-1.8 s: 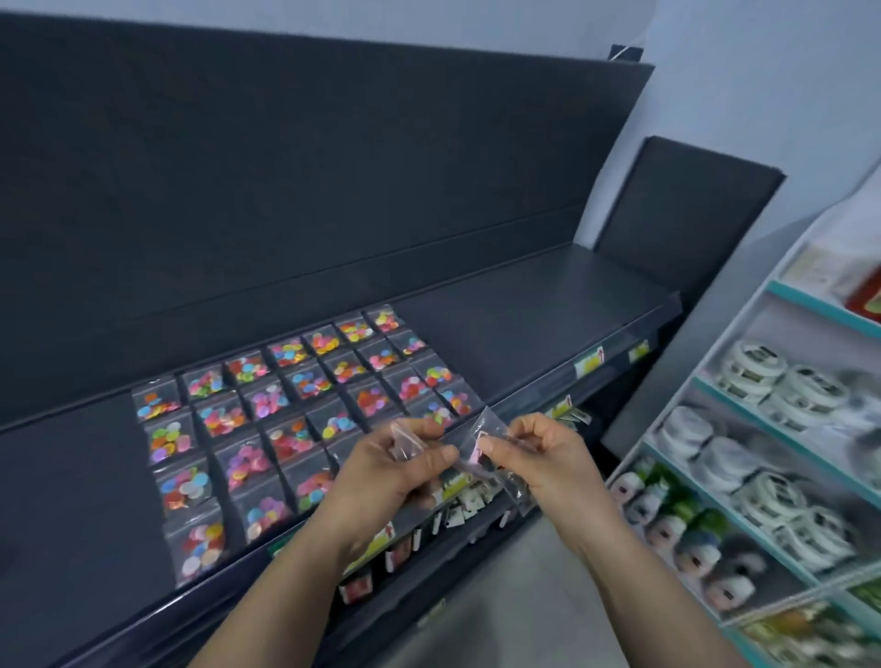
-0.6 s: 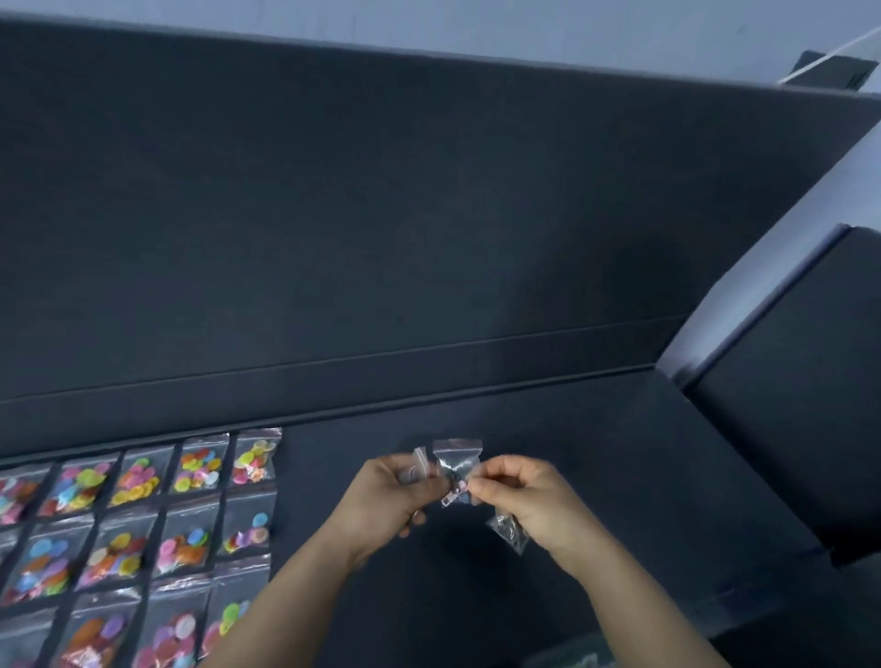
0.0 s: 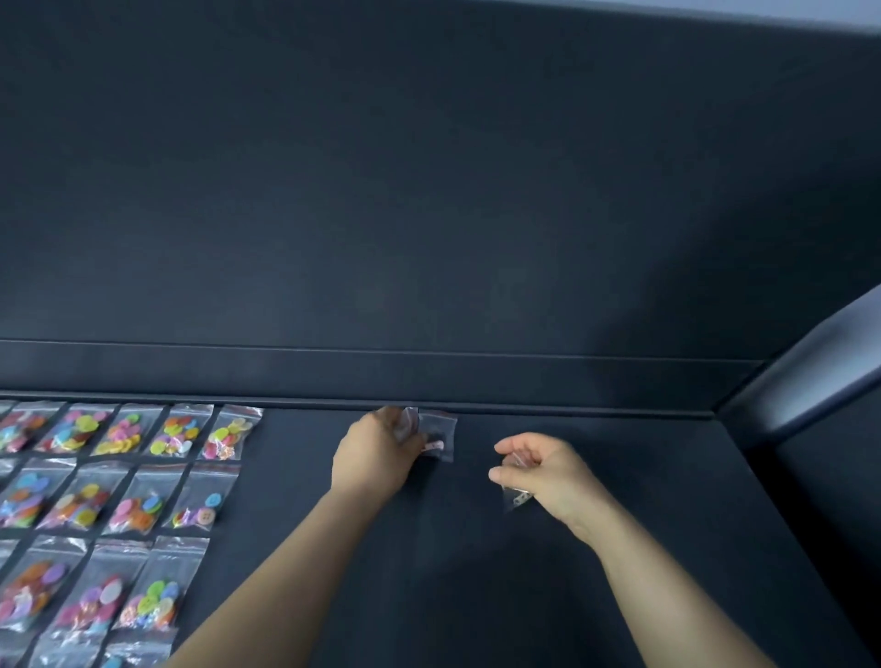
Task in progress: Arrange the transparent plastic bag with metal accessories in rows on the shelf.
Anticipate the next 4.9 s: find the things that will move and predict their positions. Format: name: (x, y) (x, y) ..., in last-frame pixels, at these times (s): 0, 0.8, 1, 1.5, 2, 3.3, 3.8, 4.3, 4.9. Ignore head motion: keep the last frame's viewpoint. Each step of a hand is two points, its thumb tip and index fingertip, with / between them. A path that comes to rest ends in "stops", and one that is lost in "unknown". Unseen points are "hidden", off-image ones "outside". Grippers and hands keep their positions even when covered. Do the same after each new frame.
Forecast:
clear bag with bronze metal parts: (518, 485) (484, 440) (477, 438) (474, 439) (473, 432) stops
clear bag with dark metal parts: (405, 424) hidden hidden hidden hidden (477, 460) (531, 448) (514, 437) (528, 436)
clear bag with bluish metal parts: hidden hidden hidden hidden hidden (447, 499) (450, 466) (459, 465) (470, 464)
left hand: (430, 434)/(406, 439) (430, 454)/(424, 461) (434, 444)/(423, 458) (430, 441)/(427, 448) (431, 443)/(429, 449) (474, 452)/(474, 451) (472, 461)/(471, 442) (477, 455)/(494, 426) (472, 422)/(474, 416)
right hand: (490, 473)/(494, 451) (485, 458)/(477, 445) (487, 442)/(476, 427) (484, 450)/(480, 437) (478, 441)/(476, 418) (492, 450)/(490, 452) (560, 435)/(553, 443) (525, 458)/(519, 433) (539, 446)/(530, 447)

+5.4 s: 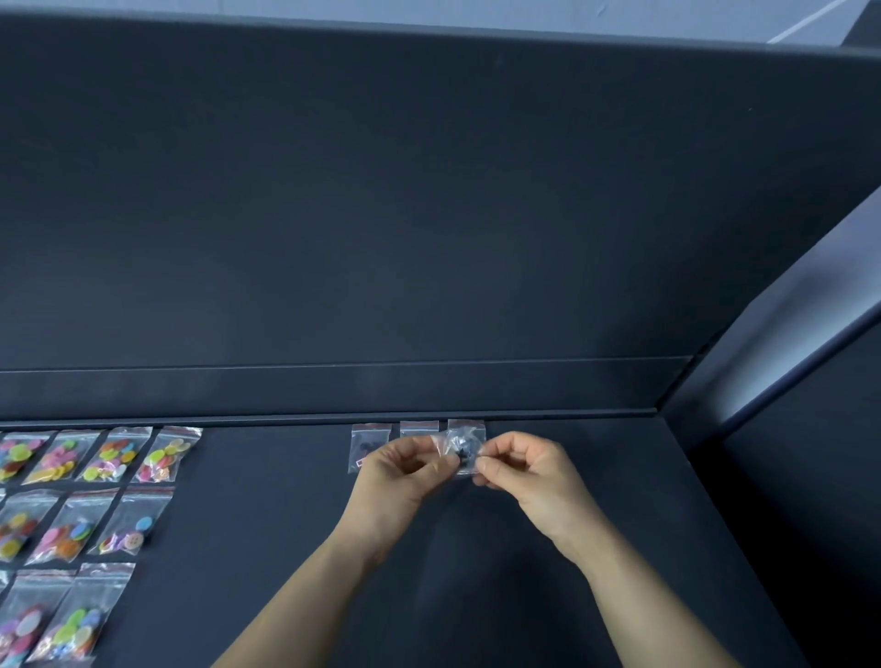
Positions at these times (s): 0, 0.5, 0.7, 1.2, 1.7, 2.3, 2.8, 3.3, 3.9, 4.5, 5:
clear bag with bluish metal parts: (460, 449) (476, 459) (484, 461) (518, 447) stops
left hand: (456, 459)/(450, 452) (460, 457)/(457, 455) (465, 461)/(465, 464) (465, 486)/(473, 462) (469, 488)/(473, 463) (387, 462)/(395, 452) outside unknown
right hand: (480, 463)/(479, 462) (494, 463)/(492, 464) (509, 455)/(507, 461) (530, 425)/(524, 430) (518, 457)/(517, 440) (537, 449)/(527, 435) (250, 536)/(228, 532) outside outside outside outside

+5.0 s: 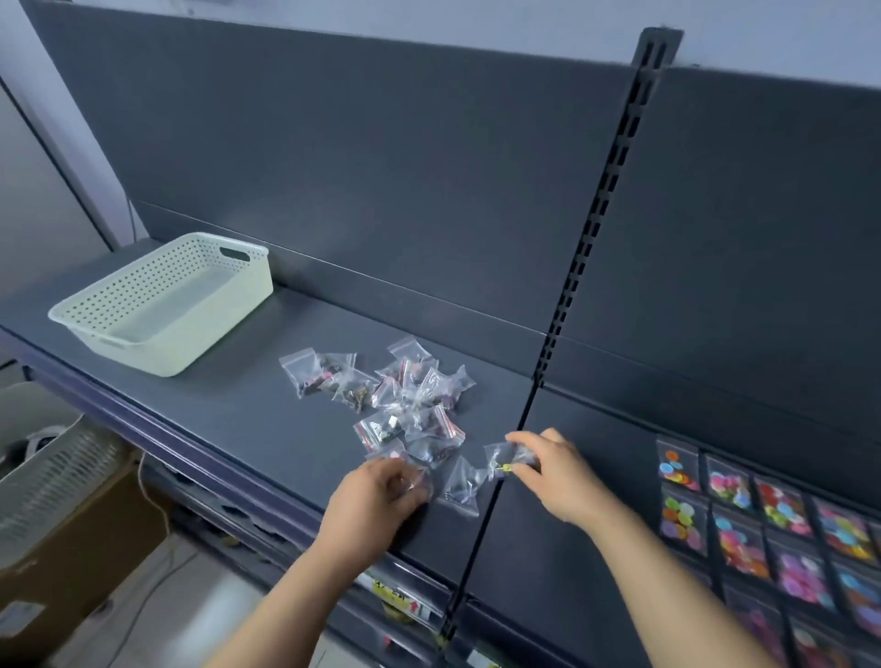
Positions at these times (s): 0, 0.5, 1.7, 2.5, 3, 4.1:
clear bag with yellow zipper pull: (507, 461) (671, 543) hidden outside outside outside
clear bag with black metal parts: hidden (719, 577) hidden outside hidden hidden
clear bag with small metal pieces: (409, 477) (474, 465) outside outside outside hidden
left hand: (429, 485)/(420, 485) (498, 467)/(495, 472) outside outside outside outside
right hand: (518, 461)/(506, 435) (686, 543)/(678, 547) unknown

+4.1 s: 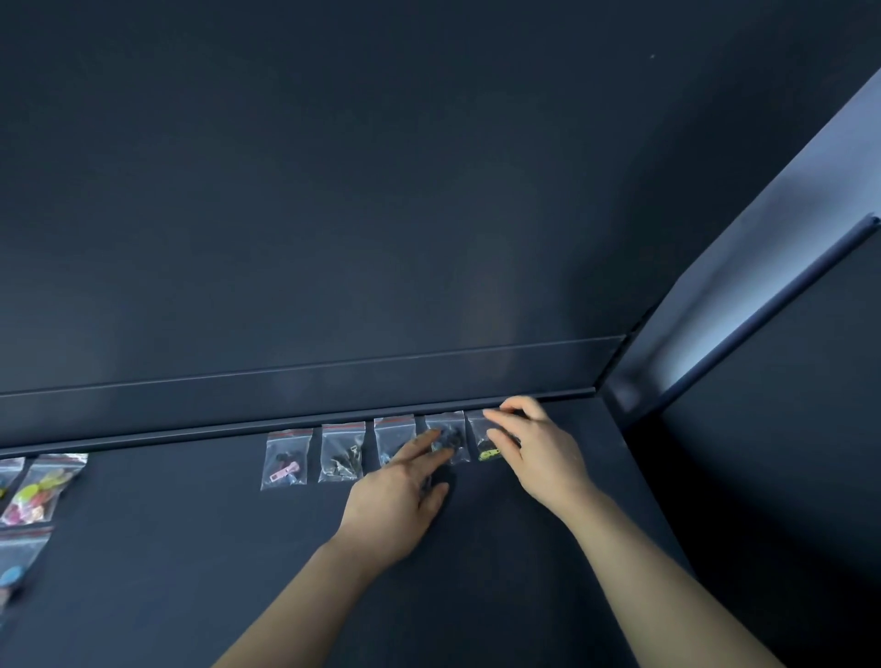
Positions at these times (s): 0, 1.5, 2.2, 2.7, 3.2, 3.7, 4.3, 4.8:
clear bag with black metal parts: hidden (494, 443) (533, 432) (531, 429) (539, 432) stops
clear bag with small metal pieces: hidden (461, 482) hidden hidden (392, 496) (310, 548) (273, 542) (281, 534)
left hand: (447, 478)/(459, 438) (478, 430)/(482, 452) (496, 476)/(500, 430) (499, 480)/(504, 433) (391, 480)/(394, 457) (292, 548)/(298, 544) (250, 534)/(237, 509) (260, 549)/(266, 507)
right hand: (493, 428)/(486, 411) (512, 463)/(529, 456) (538, 451)/(539, 429) (535, 444)/(536, 421) (427, 499)/(426, 503) (315, 545)/(326, 522) (288, 546)/(292, 542) (289, 534)/(290, 502)

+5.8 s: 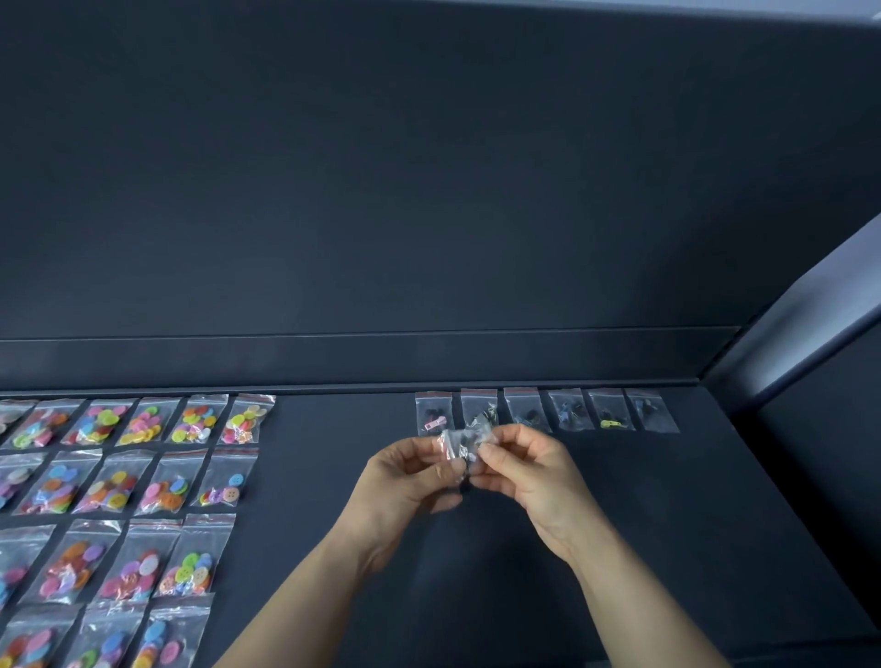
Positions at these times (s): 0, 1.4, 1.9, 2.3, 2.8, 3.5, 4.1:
clear bag with silver metal parts: (465, 446) (487, 458) (488, 459) (490, 471) (482, 462) hidden hidden
left hand: (466, 467)/(459, 451) (477, 482)/(467, 465) (475, 482)/(460, 468) (442, 477)/(443, 450) (447, 480)/(445, 452) (183, 557)/(193, 546) outside
right hand: (478, 453)/(478, 448) (504, 450)/(500, 455) (504, 450)/(501, 455) (500, 468)/(500, 448) (486, 480)/(492, 461) (413, 459)/(402, 446) outside

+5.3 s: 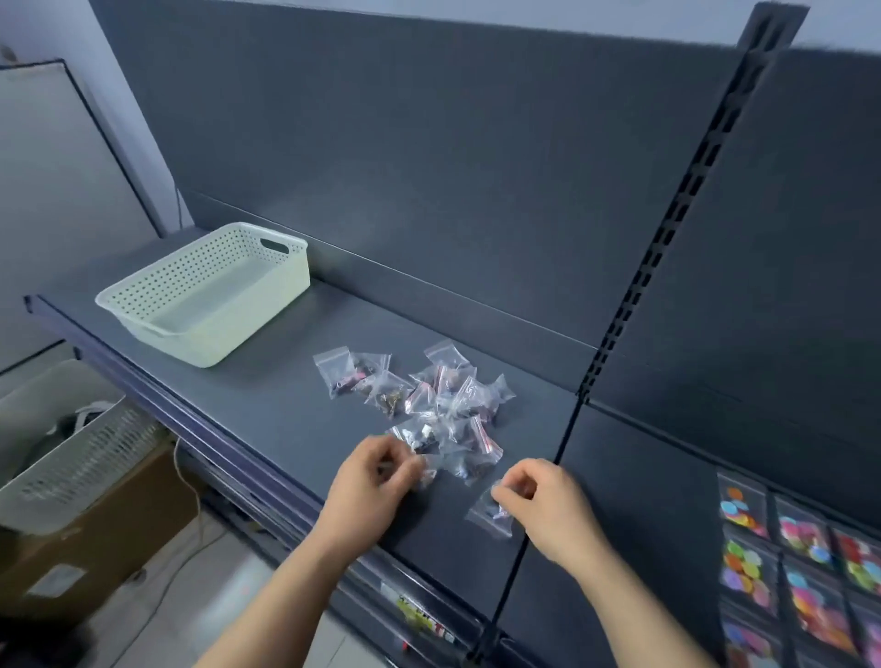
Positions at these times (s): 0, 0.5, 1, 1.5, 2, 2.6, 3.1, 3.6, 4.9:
clear bags of metal accessories: (493, 511) (462, 446) (477, 433) (637, 547) (523, 471) (654, 507) hidden hidden hidden
clear bags of metal accessories: (417, 466) (401, 438) (396, 426) (531, 472) (429, 446) (521, 449) outside hidden outside
left hand: (418, 458)/(409, 473) (421, 451)/(404, 445) (410, 433)/(393, 417) (560, 497)/(541, 446) (448, 460)/(437, 425) (538, 464)/(530, 423) outside unknown
right hand: (497, 491)/(503, 497) (466, 430)/(481, 422) (498, 429)/(510, 431) (637, 522)/(640, 521) (536, 459)/(529, 451) (669, 504)/(667, 499) outside unknown

